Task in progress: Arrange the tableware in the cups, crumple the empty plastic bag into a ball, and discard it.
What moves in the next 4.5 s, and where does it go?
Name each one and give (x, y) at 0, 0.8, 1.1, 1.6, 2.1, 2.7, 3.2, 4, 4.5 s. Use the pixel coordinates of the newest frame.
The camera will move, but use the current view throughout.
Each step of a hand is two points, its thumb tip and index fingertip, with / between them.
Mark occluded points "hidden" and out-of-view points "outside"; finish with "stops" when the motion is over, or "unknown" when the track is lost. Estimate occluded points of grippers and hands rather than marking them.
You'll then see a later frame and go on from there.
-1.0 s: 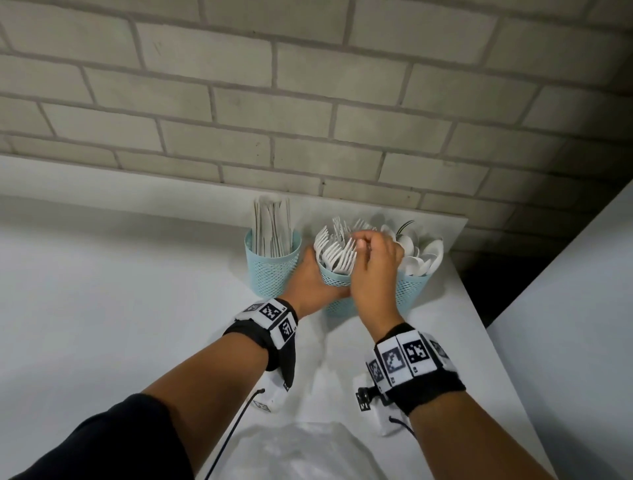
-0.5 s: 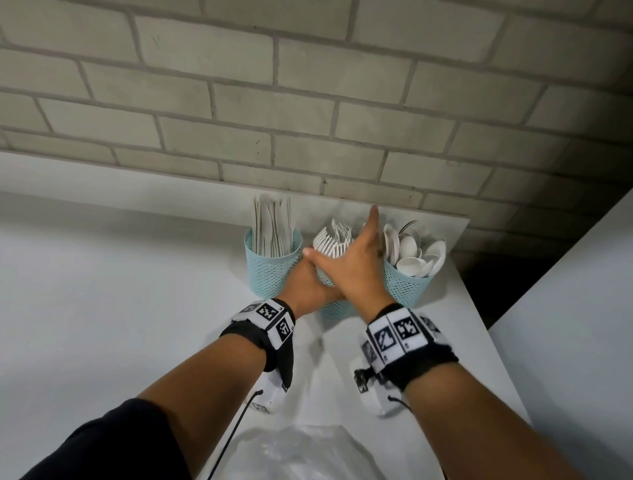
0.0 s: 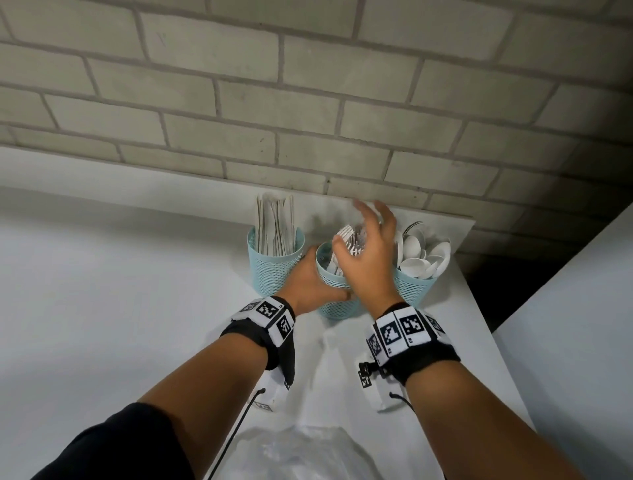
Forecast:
left hand: (353, 296)/(333, 247) (354, 292)/(332, 247) (357, 290)/(332, 243) (356, 292)/(332, 243) (357, 293)/(329, 249) (404, 307)/(376, 284) (427, 299)/(381, 244) (422, 304)/(389, 257) (424, 306)/(393, 257)
right hand: (335, 237)/(353, 203) (325, 224)/(329, 220) (319, 230)/(331, 214) (315, 233)/(326, 230) (323, 207)/(336, 193) (404, 241)/(452, 201) (398, 269)/(445, 218) (392, 257)/(396, 231) (389, 251)/(394, 216)

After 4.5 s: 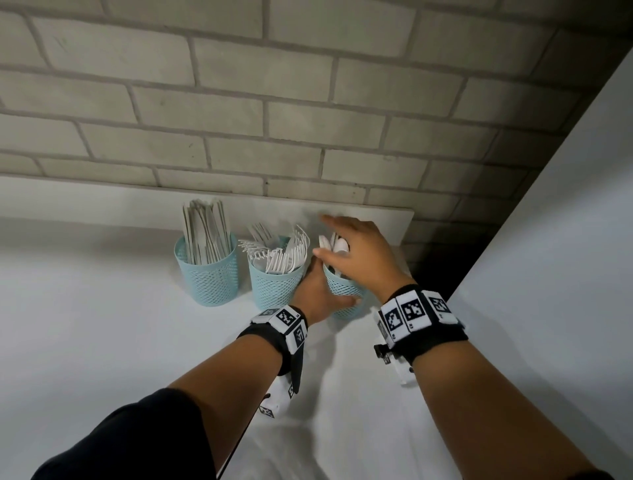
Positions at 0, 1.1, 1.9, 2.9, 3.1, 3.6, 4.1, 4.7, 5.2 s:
bunch of white plastic spoons: (334, 248) (339, 251) (340, 245) (354, 267) stops
clear plastic bag: (280, 456) (280, 456) (280, 456) (280, 456) (256, 459) (272, 319) (282, 319) (294, 319) (298, 313)
left hand: (360, 300)/(332, 254) (357, 300)/(329, 255) (354, 301)/(329, 255) (273, 374)/(246, 390) (269, 380)/(240, 418) (248, 325)/(272, 363) (262, 305)/(278, 313) (267, 295)/(278, 308) (268, 297)/(270, 291)
right hand: (319, 249)/(323, 214) (326, 250)/(336, 236) (328, 243)/(334, 231) outside/(249, 451) outside/(246, 439) (244, 356)/(247, 340) (277, 291)/(257, 313) (289, 281)/(240, 313) (273, 277)/(232, 320)

